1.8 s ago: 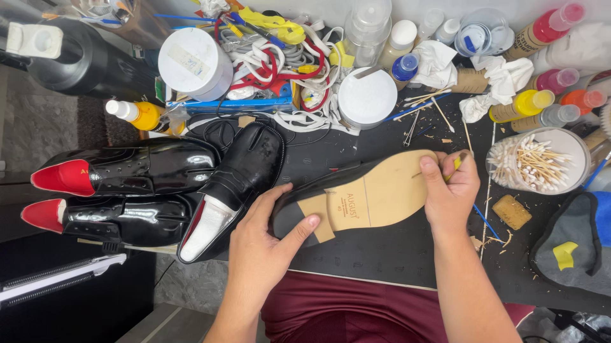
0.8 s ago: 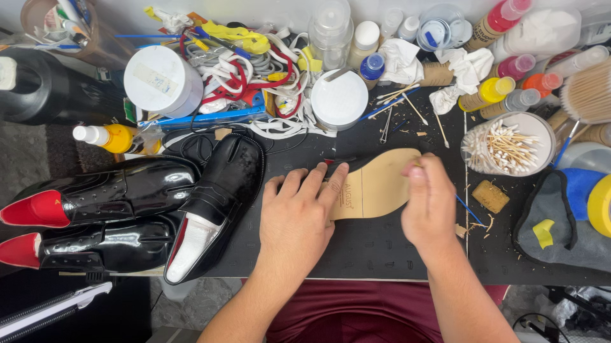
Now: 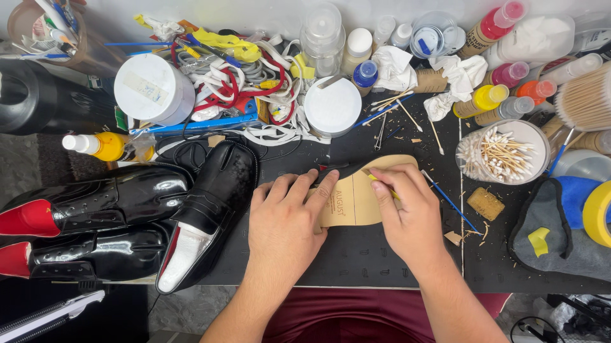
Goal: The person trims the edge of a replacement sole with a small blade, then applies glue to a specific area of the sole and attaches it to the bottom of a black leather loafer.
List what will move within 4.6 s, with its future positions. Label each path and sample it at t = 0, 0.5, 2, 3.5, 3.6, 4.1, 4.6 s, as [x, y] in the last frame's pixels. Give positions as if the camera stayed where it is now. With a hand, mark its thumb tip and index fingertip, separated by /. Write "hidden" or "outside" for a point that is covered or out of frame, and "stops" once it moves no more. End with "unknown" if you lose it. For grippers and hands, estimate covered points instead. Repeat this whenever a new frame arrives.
right hand: [374, 184]/[374, 173] [370, 183]/[371, 177] [365, 186]/[370, 188] [365, 189]/[368, 187] [365, 189]/[368, 187] [366, 191]/[369, 187] [366, 195]/[371, 194]

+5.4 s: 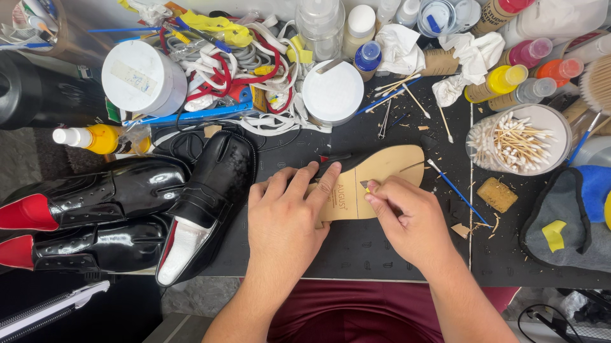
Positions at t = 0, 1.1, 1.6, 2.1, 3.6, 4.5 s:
right hand: [370, 198]/[377, 201] [376, 190]/[373, 183] [376, 191]/[373, 180] [375, 191]/[375, 186] [372, 196]/[377, 198] [372, 201]/[380, 204]

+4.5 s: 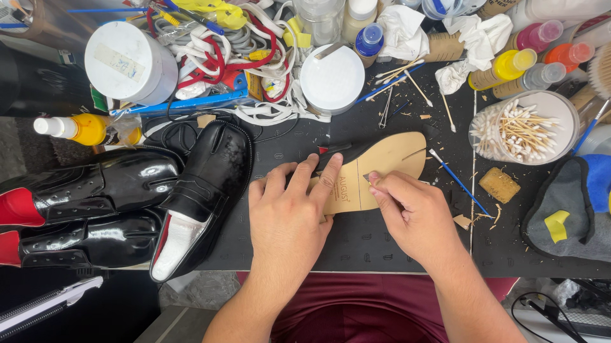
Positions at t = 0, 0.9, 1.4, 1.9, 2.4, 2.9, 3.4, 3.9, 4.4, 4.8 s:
small yellow-handled blade: [372, 181] [372, 187] [386, 181] [380, 170] [376, 171] [375, 173] [373, 177] [373, 187] [377, 171] [376, 171]
right hand: [373, 190]/[382, 194] [372, 197]/[377, 196] [389, 188]/[389, 178] [376, 169]/[377, 163] [373, 172]/[375, 173] [372, 177]/[375, 178] [372, 182]/[376, 184] [377, 193]/[377, 193] [379, 175]/[377, 169] [379, 174]/[377, 170]

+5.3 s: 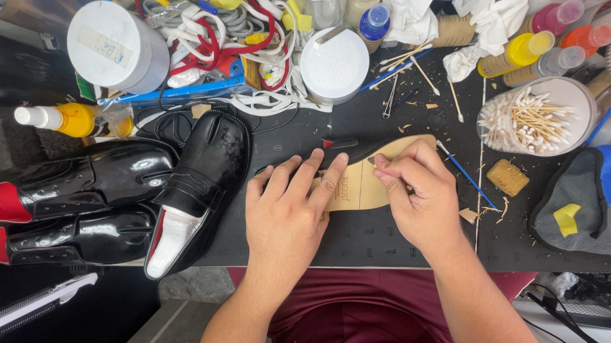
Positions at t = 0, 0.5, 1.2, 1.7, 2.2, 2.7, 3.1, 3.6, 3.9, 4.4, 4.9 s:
right hand: [377, 170]/[381, 173] [378, 174]/[383, 176] [392, 177]/[389, 173] [383, 170]/[382, 167] [378, 173]/[381, 173] [378, 174]/[382, 178] [379, 181]/[379, 183] [384, 183]/[382, 185] [387, 175]/[387, 172] [381, 171]/[381, 168] [377, 173]/[379, 174]

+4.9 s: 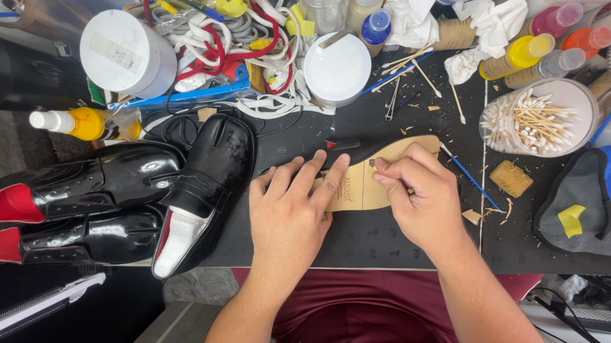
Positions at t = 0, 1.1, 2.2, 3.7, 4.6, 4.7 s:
right hand: [379, 174]/[381, 175] [387, 182]/[384, 183] [383, 172]/[383, 172] [384, 181]/[379, 178] stops

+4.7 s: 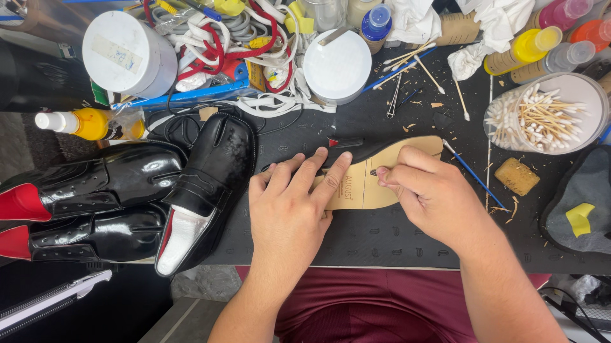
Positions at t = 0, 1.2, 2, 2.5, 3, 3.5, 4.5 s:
black loafer with tan sole: [362, 179] [361, 182] [363, 177] [364, 175] [365, 175] [366, 167] [365, 166]
small yellow-handled blade: [379, 173] [380, 200] [397, 185] [391, 184] [388, 185] [395, 195] [383, 184]
left hand: [324, 207]/[346, 152] [359, 205]/[348, 192] [357, 204]/[363, 161] [357, 204]/[365, 163] [356, 206]/[366, 162] [363, 200]/[362, 158] [361, 200]/[361, 158]
right hand: [387, 181]/[387, 182] [383, 202]/[387, 196] [398, 188]/[397, 177] [398, 187]/[397, 180] [392, 187]/[393, 186] [389, 189]/[397, 182] [378, 186]/[382, 189]

